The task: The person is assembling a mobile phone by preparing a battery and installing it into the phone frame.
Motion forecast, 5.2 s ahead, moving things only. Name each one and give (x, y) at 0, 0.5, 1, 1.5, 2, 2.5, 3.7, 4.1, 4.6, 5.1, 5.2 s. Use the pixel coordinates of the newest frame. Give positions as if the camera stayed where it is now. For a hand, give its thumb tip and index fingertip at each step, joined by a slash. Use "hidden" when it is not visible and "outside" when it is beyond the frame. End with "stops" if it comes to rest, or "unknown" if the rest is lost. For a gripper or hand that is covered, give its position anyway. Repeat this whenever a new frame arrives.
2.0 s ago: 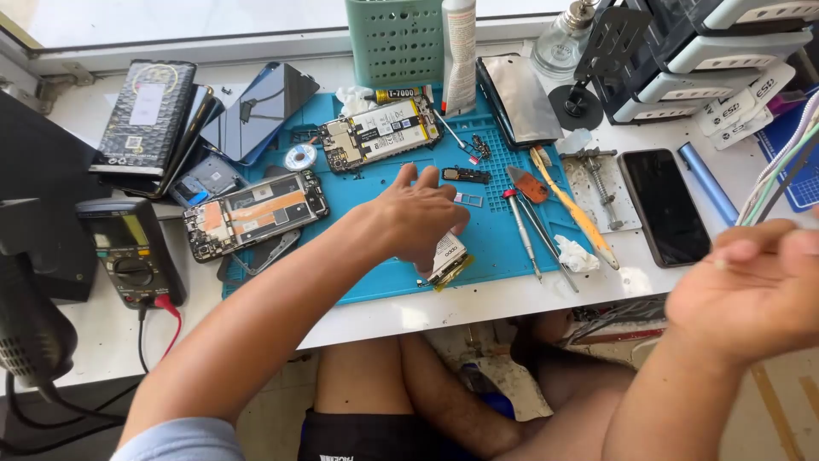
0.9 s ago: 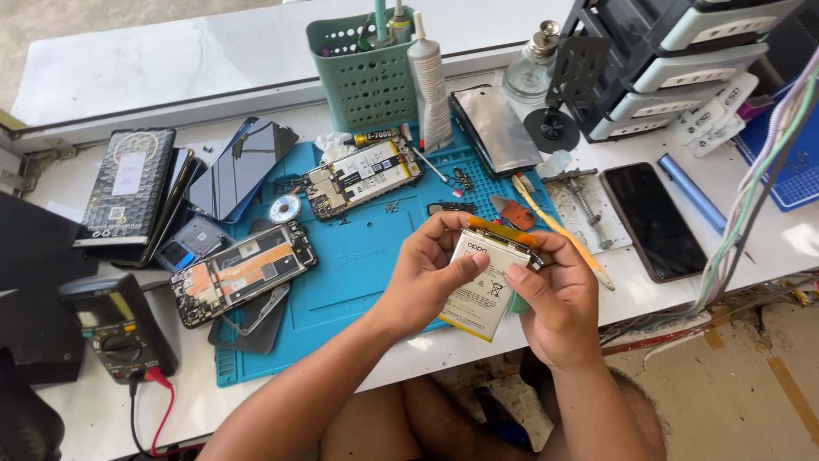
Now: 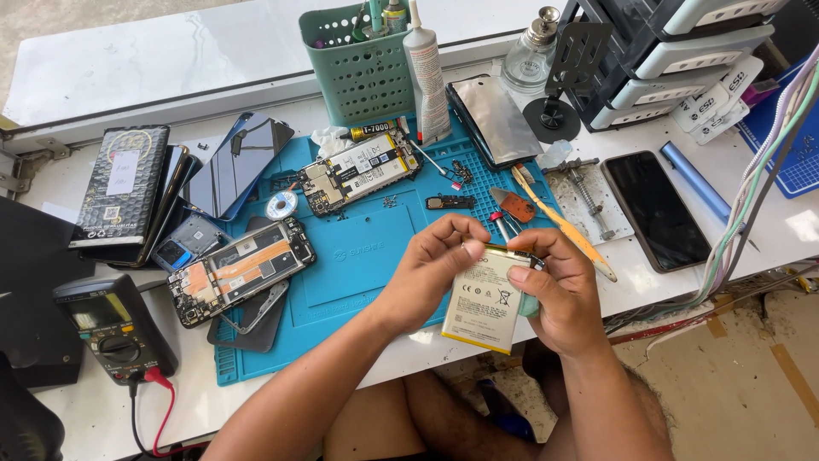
white OPPO battery with yellow edges: (486, 298) (491, 330) (494, 333) (493, 334) (488, 336) (479, 346) (473, 345) (473, 333) (482, 310) stops
left hand: (478, 248)/(483, 237) (471, 279)/(475, 278) (468, 287)/(473, 290) (470, 290)/(474, 294) (469, 294)/(477, 296) (471, 299)/(482, 304) (490, 294)/(486, 309) (499, 276)/(491, 299) (498, 270)/(491, 299) (492, 281)/(480, 295) (497, 283)/(483, 296)
right hand: (511, 275)/(512, 250) (510, 298)/(502, 284) (511, 292)/(502, 282) (512, 270)/(499, 272) (497, 286)/(494, 272) (502, 299)/(491, 287) (511, 296)/(497, 287) (514, 300)/(502, 286) (517, 286)/(510, 274) (512, 305)/(508, 292) (511, 300)/(506, 293)

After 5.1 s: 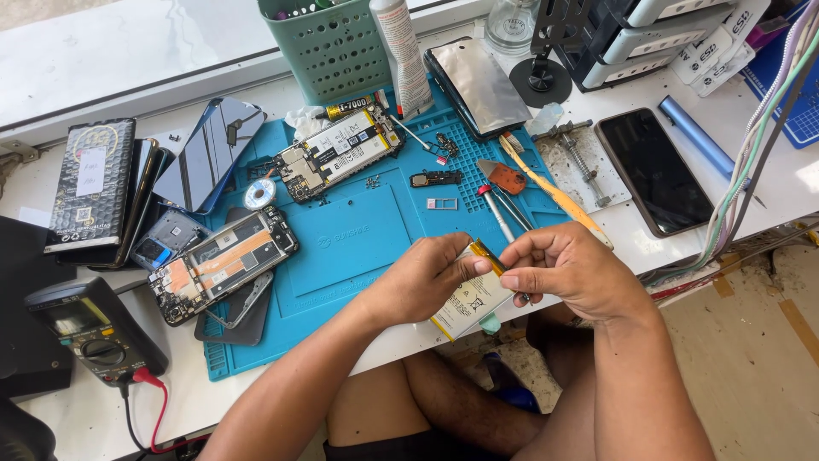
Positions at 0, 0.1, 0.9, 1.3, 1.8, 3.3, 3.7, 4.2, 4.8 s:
white OPPO battery with yellow edges: (471, 295) (471, 295) (468, 313) (470, 309) (463, 281) (461, 288) (464, 286) (460, 306) (459, 315)
left hand: (480, 258)/(470, 274) (485, 260)/(472, 275) (492, 293)/(473, 293) (482, 265)/(472, 295) (457, 240)/(472, 262) (458, 237)/(472, 253) (459, 236)/(474, 249) (474, 266)/(480, 265) (474, 268)/(479, 277)
right hand: (503, 282)/(498, 268) (501, 277)/(496, 270) (491, 281)/(489, 284) (491, 265)/(485, 269) (498, 249)/(488, 240) (498, 247)/(482, 246) (503, 250)/(497, 254) (503, 283)/(503, 298) (499, 291)/(515, 306)

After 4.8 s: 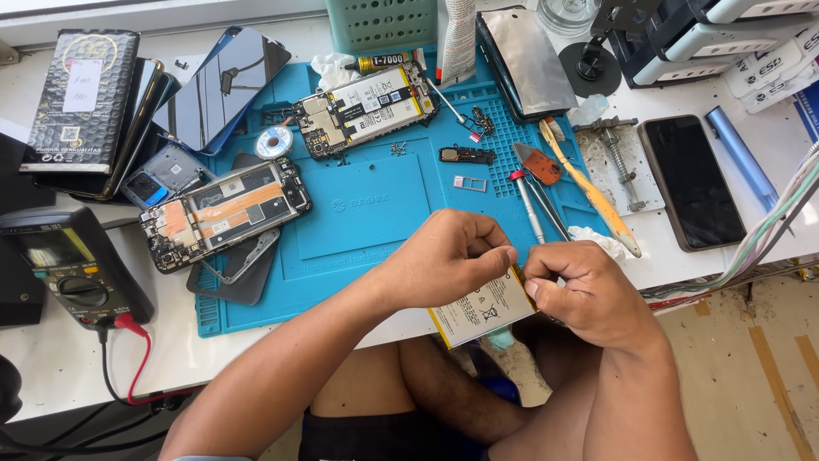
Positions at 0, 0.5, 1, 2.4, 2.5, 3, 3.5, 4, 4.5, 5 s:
white OPPO battery with yellow edges: (481, 302) (488, 243) (508, 256) (536, 266) (531, 266) (533, 265) (528, 257) (544, 254) (545, 256) (519, 271)
left hand: (507, 255)/(508, 265) (481, 184)/(493, 190) (494, 206)/(503, 221) (504, 235)/(509, 237) (508, 230)/(514, 235) (507, 225)/(516, 234) (499, 208)/(502, 223) (506, 213)/(491, 232) (511, 221)/(487, 239) (503, 213)/(503, 227)
right hand: (527, 283)/(540, 301) (529, 260)/(515, 240) (526, 246)/(509, 244) (552, 247)/(534, 249) (548, 247)/(531, 249) (547, 248)/(535, 248) (542, 240)/(527, 241) (561, 237)/(548, 231) (559, 239)/(545, 234) (530, 255)/(518, 255)

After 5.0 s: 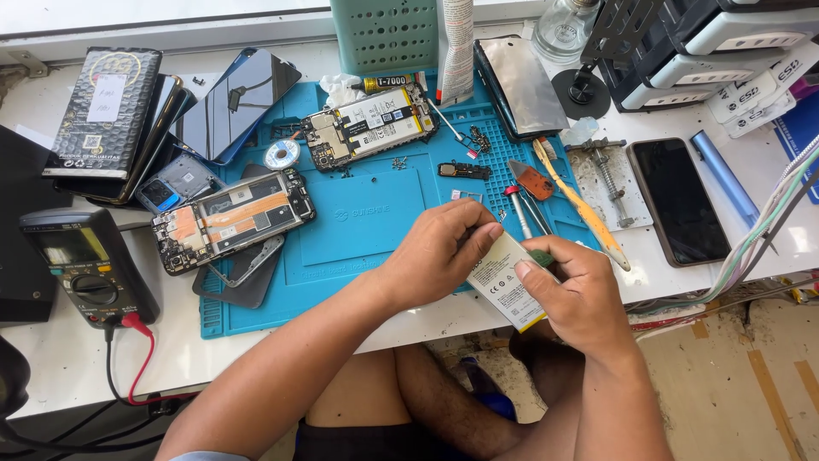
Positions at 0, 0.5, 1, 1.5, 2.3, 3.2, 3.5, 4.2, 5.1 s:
white OPPO battery with yellow edges: (511, 279) (513, 277) (535, 254) (533, 263) (506, 317) (535, 256) (618, 226) (573, 217) (509, 236)
phone chassis with orange flex cable: (234, 220) (234, 220) (230, 223) (233, 226) (466, 239) (457, 162) (452, 172) (472, 185) (511, 211)
left hand: (496, 224)/(496, 237) (511, 253)/(495, 230) (244, 256)/(222, 203) (248, 274)/(227, 197) (409, 262)/(471, 202) (457, 182)/(489, 112) (441, 173)/(481, 131) (464, 192)/(503, 147) (491, 244)/(511, 211)
right hand: (522, 264)/(511, 264) (529, 257)/(521, 257) (561, 241)/(557, 233) (554, 246)/(543, 240) (524, 296)/(502, 299) (562, 238)/(552, 224) (640, 213)/(601, 196) (606, 227)/(595, 199) (537, 232)/(525, 202)

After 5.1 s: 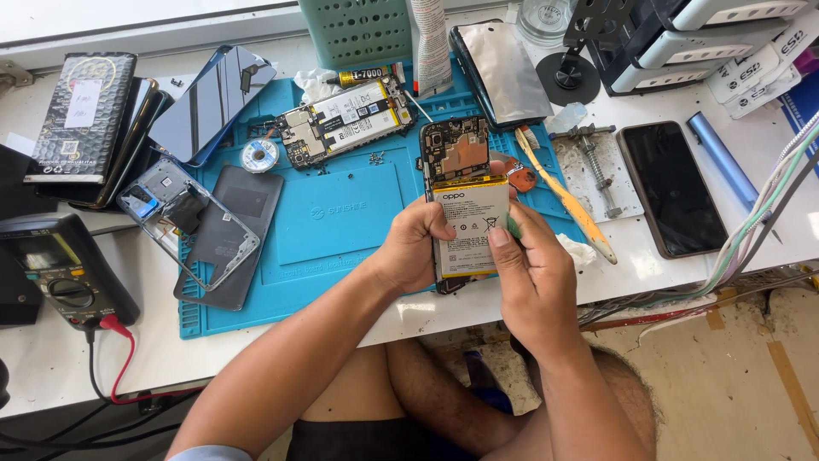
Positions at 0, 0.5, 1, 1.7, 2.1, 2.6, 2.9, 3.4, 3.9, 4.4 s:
white OPPO battery with yellow edges: (472, 230) (467, 232) (465, 233) (463, 234) (460, 233) (456, 225) (468, 226) (482, 223) (492, 225) (511, 220)
phone chassis with orange flex cable: (467, 205) (463, 208) (461, 210) (460, 210) (456, 209) (453, 202) (463, 209) (478, 208) (496, 205) (515, 199)
left hand: (453, 239)/(474, 205) (449, 235)/(468, 202) (446, 233)/(461, 202) (445, 231)/(465, 201) (442, 234)/(458, 205) (435, 231)/(489, 173) (440, 227)/(511, 171) (458, 207)/(480, 186) (491, 199)/(506, 174) (502, 201)/(516, 156)
right hand: (500, 227)/(490, 195) (493, 233)/(495, 195) (488, 236)/(492, 197) (488, 234)/(496, 195) (480, 234)/(492, 191) (480, 237)/(530, 180) (492, 227)/(496, 208) (556, 217)/(525, 210) (526, 224)/(501, 215) (532, 221)/(525, 208)

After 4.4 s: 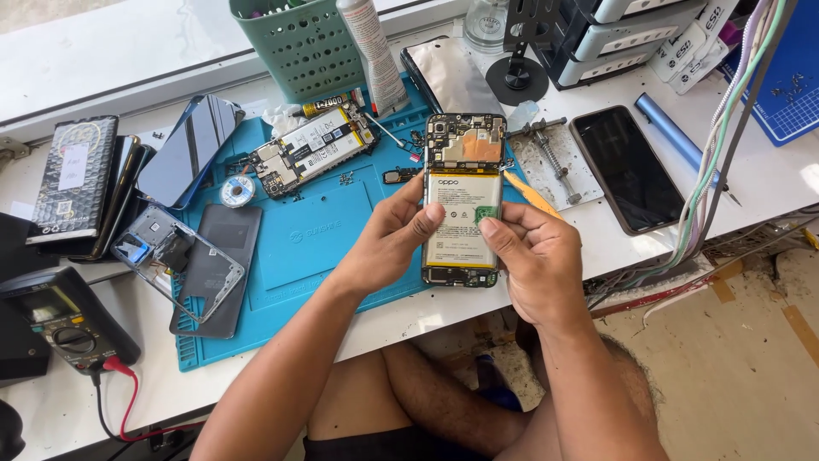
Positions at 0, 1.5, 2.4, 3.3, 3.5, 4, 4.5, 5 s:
white OPPO battery with yellow edges: (462, 220) (428, 242) (430, 233) (340, 181) (332, 175) (305, 169) (327, 175) (330, 176)
phone chassis with orange flex cable: (462, 201) (429, 224) (431, 218) (332, 174) (324, 167) (296, 166) (319, 171) (322, 171)
yellow-orange toothbrush: (532, 196) (532, 196) (532, 196) (434, 242) (421, 238) (437, 231) (409, 240) (403, 242)
left hand: (448, 204)/(460, 161) (466, 220)/(441, 208) (444, 219)/(466, 200) (301, 158)/(343, 143) (288, 152)/(331, 136) (262, 152)/(296, 129) (283, 152)/(320, 133) (285, 150)/(328, 131)
right hand: (480, 219)/(474, 208) (428, 261)/(439, 231) (480, 228)/(486, 206) (461, 271)/(448, 288) (439, 273)/(445, 288) (455, 275)/(453, 274) (430, 274)/(429, 266) (425, 275)/(423, 268)

